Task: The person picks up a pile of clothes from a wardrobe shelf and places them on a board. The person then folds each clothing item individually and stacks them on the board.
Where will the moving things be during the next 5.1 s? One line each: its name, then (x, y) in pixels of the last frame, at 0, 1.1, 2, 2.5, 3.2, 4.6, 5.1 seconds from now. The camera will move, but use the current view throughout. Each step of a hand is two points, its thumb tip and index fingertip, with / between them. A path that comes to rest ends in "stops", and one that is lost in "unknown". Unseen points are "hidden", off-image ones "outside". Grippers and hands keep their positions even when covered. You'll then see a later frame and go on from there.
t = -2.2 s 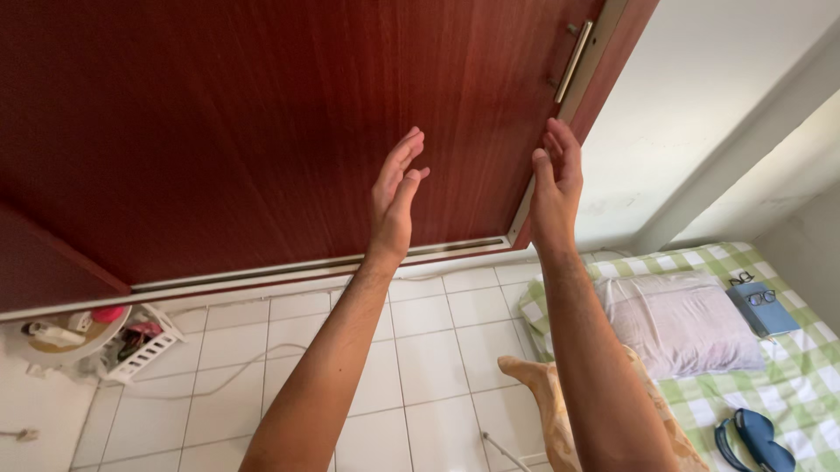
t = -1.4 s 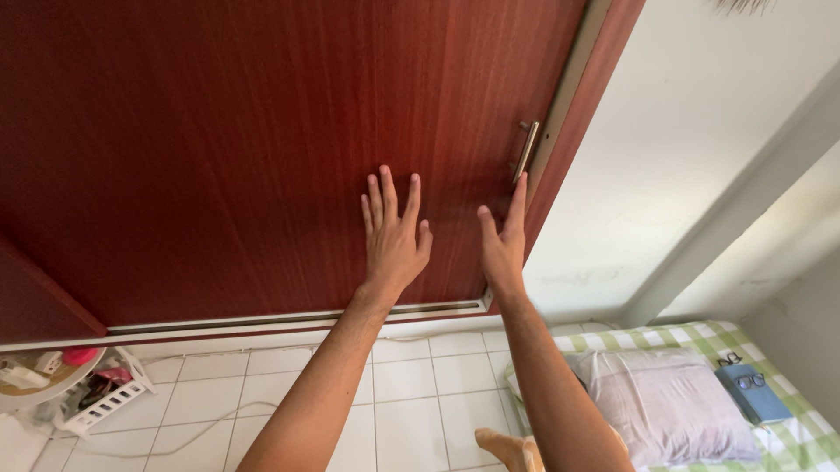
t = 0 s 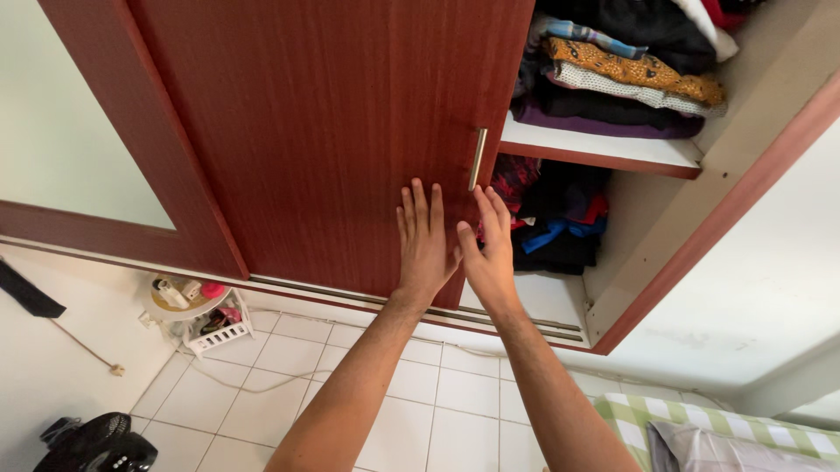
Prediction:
red-brown sliding wardrobe door: (335, 144) (261, 121) (185, 139) (144, 149) (202, 204) stops
red and navy patterned shorts: (513, 181) (513, 181) (513, 181) (513, 181) (513, 181) (513, 181) (453, 157)
bundle of black, navy, white and red clothes: (575, 194) (575, 194) (575, 194) (575, 194) (575, 194) (575, 194) (508, 165)
left hand: (458, 242)/(433, 188) (366, 182)/(328, 146) (256, 182)/(235, 148) (194, 184)/(197, 183) (248, 184)/(230, 182) (457, 188)/(428, 174) (445, 199)/(426, 200)
right hand: (462, 226)/(477, 187) (536, 163)/(545, 142) (518, 167)/(524, 151) (514, 168)/(519, 156) (514, 173)/(520, 160) (515, 189)/(527, 187) (509, 181)/(527, 182)

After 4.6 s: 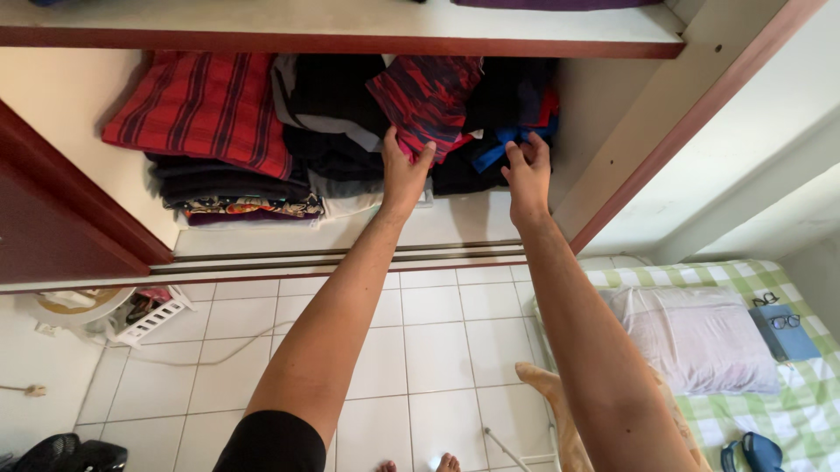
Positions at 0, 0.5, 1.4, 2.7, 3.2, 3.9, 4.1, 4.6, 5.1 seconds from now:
pink garment: (406, 148) hidden hidden (387, 198) (394, 199) (387, 210) (377, 226) (344, 287) (356, 297)
red and navy patterned shorts: (427, 102) (423, 122) (441, 143) (453, 149) (463, 150) (453, 159) (442, 168) (411, 211) (414, 222)
bundle of black, navy, white and red clothes: (512, 98) (507, 116) (512, 135) (512, 173) (516, 171) (516, 177) (515, 182) (498, 209) (507, 214)
stack of black and blue folded clothes: (486, 164) (486, 164) (486, 164) (486, 164) (478, 238) (483, 248) (479, 263) (468, 331) (484, 337)
left hand: (433, 144)/(393, 122) (420, 149)/(396, 147) (416, 170)/(421, 174) (476, 197)/(410, 163) (482, 190)/(414, 162) (475, 198)/(406, 170) (468, 213)/(401, 187) (452, 266)/(397, 241) (456, 278)/(389, 261)
right hand: (512, 144)/(529, 133) (505, 125)/(530, 120) (499, 142)/(533, 130) (538, 194)/(532, 195) (527, 184)/(506, 177) (535, 197)/(510, 187) (531, 211)/(508, 201) (539, 261)/(507, 254) (538, 253)/(507, 250)

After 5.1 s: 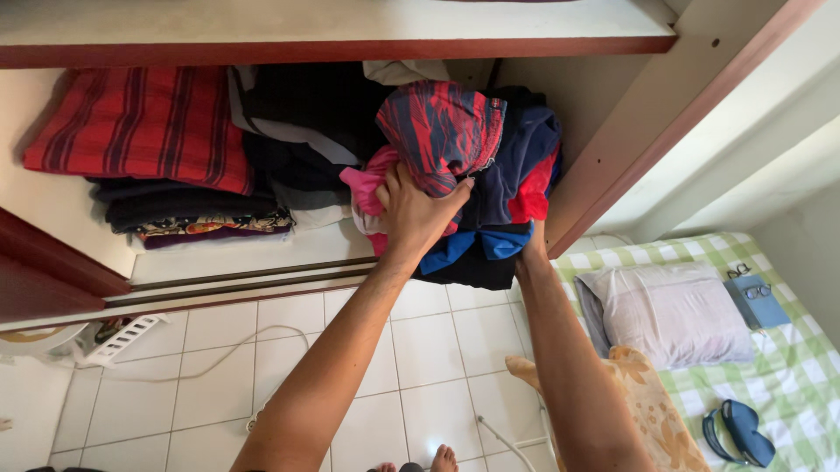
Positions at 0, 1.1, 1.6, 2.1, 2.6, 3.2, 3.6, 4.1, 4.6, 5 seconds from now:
pink garment: (370, 190) (367, 212) (365, 241) (396, 331) (422, 399) outside outside outside outside outside
red and navy patterned shorts: (442, 132) (441, 153) (451, 184) (512, 295) (561, 383) outside outside outside outside outside
bundle of black, navy, white and red clothes: (518, 157) (516, 164) (526, 182) (529, 246) (542, 296) (587, 389) outside outside outside outside
stack of black and blue folded clothes: (475, 256) (482, 274) (483, 313) (523, 433) outside outside outside outside outside outside
stack of lime green and yellow folded clothes: hidden hidden hidden hidden hidden (460, 356) (558, 433) outside outside outside
left hand: (471, 192)/(408, 164) (478, 217)/(409, 172) (488, 255)/(431, 204) (537, 371)/(461, 314) (584, 468)/(496, 390) outside outside outside outside outside
right hand: (535, 200)/(506, 193) (525, 189)/(497, 181) (521, 226)/(491, 215) (548, 325)/(512, 305) (584, 390)/(545, 360) outside/(586, 468) outside outside outside outside

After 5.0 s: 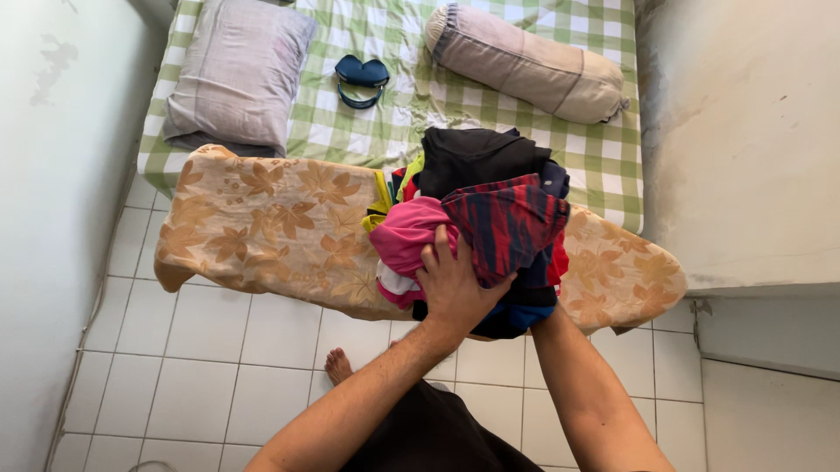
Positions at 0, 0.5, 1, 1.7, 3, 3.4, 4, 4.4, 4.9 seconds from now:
pink garment: (409, 239) (415, 231) (413, 228) (417, 244) (295, 211) (289, 205) (290, 216) stops
red and navy patterned shorts: (505, 226) (512, 231) (504, 229) (494, 239) (355, 227) (329, 256) stops
bundle of black, navy, white and red clothes: (486, 168) (484, 168) (475, 184) (475, 184) (475, 184) (475, 184) (475, 184) (471, 189) (476, 181)
stack of black and blue folded clothes: (512, 311) (499, 309) (466, 295) stops
left hand: (513, 278)/(459, 234) (501, 281)/(462, 228) (502, 290)/(459, 220) (431, 267)/(424, 213) (282, 203)/(280, 189) (321, 227)/(312, 191) (389, 209)/(389, 199) (432, 211)/(408, 212) (432, 194)/(438, 203)
right hand: (514, 234)/(496, 219) (520, 249)/(515, 246) (571, 211)/(571, 190) (509, 228)/(515, 195) (368, 207)/(363, 178) (362, 193)/(378, 173) (448, 195)/(474, 177) (429, 245)/(458, 190) (453, 238)/(468, 193)

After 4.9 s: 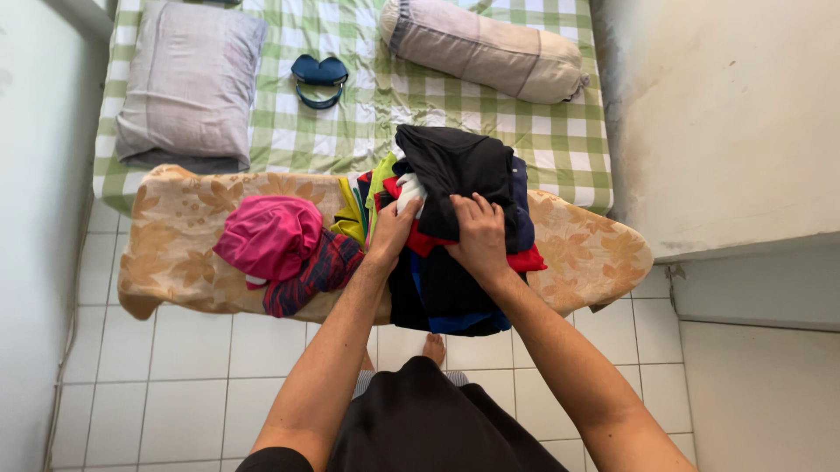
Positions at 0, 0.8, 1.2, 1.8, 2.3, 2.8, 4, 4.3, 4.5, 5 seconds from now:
pink garment: (269, 237) (269, 237) (269, 237) (269, 237) (269, 237) (269, 237) (269, 237) (269, 237) (280, 232) (290, 224)
red and navy patterned shorts: (315, 273) (315, 273) (315, 273) (315, 273) (315, 273) (315, 273) (315, 273) (315, 273) (349, 254) (354, 255)
bundle of black, navy, white and red clothes: (462, 187) (476, 163) (473, 231) (470, 226) (567, 200) (591, 229) (605, 234) stops
left hand: (417, 199)/(424, 206) (477, 277)/(468, 240) (477, 272)/(467, 239) (479, 277)/(471, 243) (472, 273)/(465, 236) (472, 272)/(465, 234) (415, 259)/(412, 227) (363, 246)/(347, 211) (353, 252)/(321, 207) (346, 252)/(315, 211)
right hand: (443, 242)/(454, 196) (494, 200)/(510, 164) (484, 280)/(480, 249) (498, 267)/(503, 230) (602, 203)/(626, 167) (603, 256)/(609, 230) (530, 256)/(541, 235) (531, 253)/(544, 235) (525, 253)/(540, 235) (461, 254)/(472, 232)

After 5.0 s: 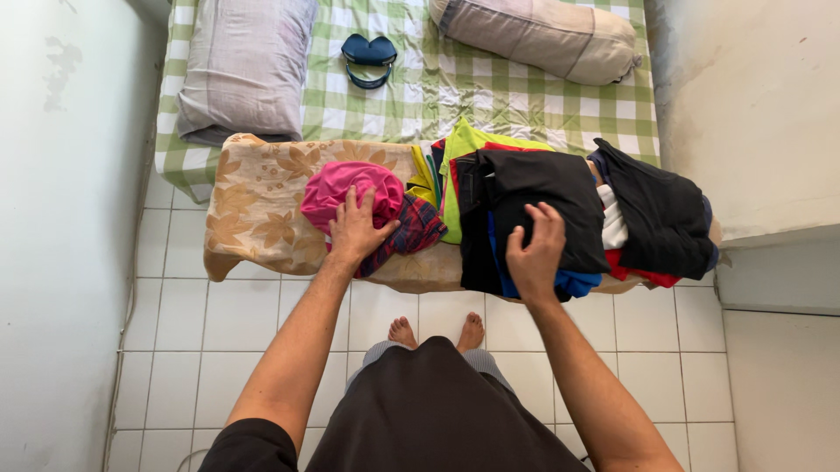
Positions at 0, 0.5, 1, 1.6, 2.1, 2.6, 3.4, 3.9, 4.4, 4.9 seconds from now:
pink garment: (349, 197) (340, 194) (311, 187) (316, 193) stops
red and navy patterned shorts: (407, 229) (385, 226) (358, 220) stops
stack of black and blue folded clothes: (532, 223) (532, 223) (532, 223) (532, 223) (527, 222) (538, 229) (570, 225) (635, 205) (713, 211) (679, 219)
left hand: (399, 227)/(370, 186) (373, 218)/(360, 196) (341, 205)/(331, 185) (431, 225)/(425, 209) (475, 232)/(451, 241) (507, 234)/(480, 231) (518, 231)/(528, 237) (579, 208)/(591, 215) (639, 209)/(657, 214) (614, 219)/(600, 211)
right hand: (520, 227)/(532, 206) (432, 241)/(428, 223) (480, 229)/(476, 216) (594, 226)/(600, 215) (572, 226)/(587, 219) (582, 236)/(570, 248) (613, 233)/(599, 224) (684, 208)/(650, 207) (767, 207)/(744, 198) (717, 229)/(716, 228)

